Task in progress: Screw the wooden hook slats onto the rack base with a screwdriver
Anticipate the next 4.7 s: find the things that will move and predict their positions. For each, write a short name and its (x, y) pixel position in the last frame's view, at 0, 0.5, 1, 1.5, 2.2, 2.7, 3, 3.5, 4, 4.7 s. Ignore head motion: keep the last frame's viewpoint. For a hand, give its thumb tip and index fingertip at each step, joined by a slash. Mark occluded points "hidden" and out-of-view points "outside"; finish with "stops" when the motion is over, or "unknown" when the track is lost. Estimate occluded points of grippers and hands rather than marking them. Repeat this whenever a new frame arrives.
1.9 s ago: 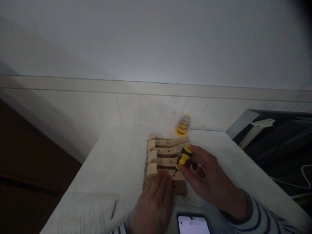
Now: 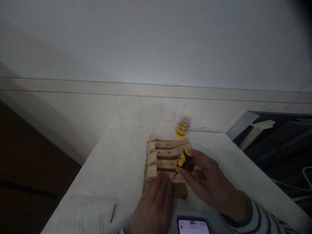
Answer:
left hand: (169, 198)/(172, 182) (168, 198)/(172, 182) (169, 200)/(172, 184) (165, 198)/(171, 184) (165, 199)/(171, 186) (166, 199)/(172, 186) (174, 207)/(178, 195) (170, 202)/(177, 191) (174, 174)/(182, 158) (180, 169)/(184, 164)
right hand: (184, 170)/(188, 150) (183, 171)/(187, 151) (183, 171)/(187, 151) (184, 171)/(183, 152) (184, 170)/(181, 156) (183, 170)/(179, 157) (182, 169)/(178, 160) (181, 168)/(177, 157) (183, 168)/(180, 151) (185, 167)/(180, 149)

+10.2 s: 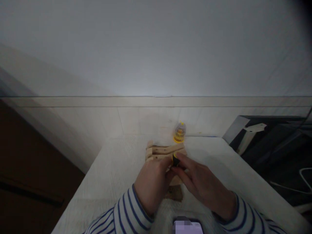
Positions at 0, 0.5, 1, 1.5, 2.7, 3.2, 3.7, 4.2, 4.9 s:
left hand: (175, 170)/(177, 165) (177, 168)/(179, 165) (176, 170)/(176, 169) (176, 169)/(176, 170) (174, 171)/(178, 172) stops
right hand: (175, 167)/(170, 159) (177, 164)/(174, 146) (174, 165)/(167, 154) (174, 165)/(167, 154) (176, 167)/(168, 154) (175, 166)/(167, 154) (176, 167)/(168, 151) (176, 166)/(167, 151) (175, 167)/(166, 152)

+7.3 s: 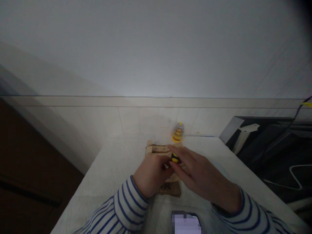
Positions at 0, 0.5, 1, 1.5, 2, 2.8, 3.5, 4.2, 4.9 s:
left hand: (173, 168)/(177, 169) (175, 168)/(178, 169) (173, 169)/(178, 169) (173, 169)/(176, 172) (172, 168)/(176, 172) (171, 169)/(177, 170) (172, 168)/(175, 171) (140, 180)/(144, 163) (147, 178)/(154, 171)
right hand: (174, 164)/(166, 148) (176, 163)/(166, 151) (174, 162)/(167, 151) (174, 163)/(166, 152) (174, 163)/(166, 151) (173, 162)/(166, 151) (176, 163)/(165, 151) (175, 163)/(166, 150) (181, 169)/(169, 153)

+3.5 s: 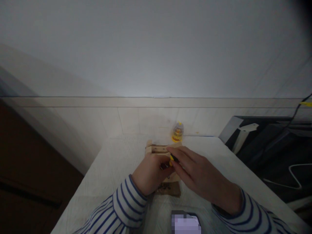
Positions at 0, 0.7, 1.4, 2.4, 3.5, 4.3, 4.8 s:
left hand: (172, 168)/(174, 171) (139, 180)/(143, 163) (146, 178)/(154, 171) (146, 178)/(155, 172) (162, 166)/(166, 160) (173, 167)/(175, 165) (171, 168)/(174, 169)
right hand: (175, 163)/(165, 151) (174, 162)/(166, 150) (181, 168)/(168, 153) (180, 169)/(167, 152) (179, 163)/(164, 152) (175, 164)/(166, 152) (175, 164)/(166, 151)

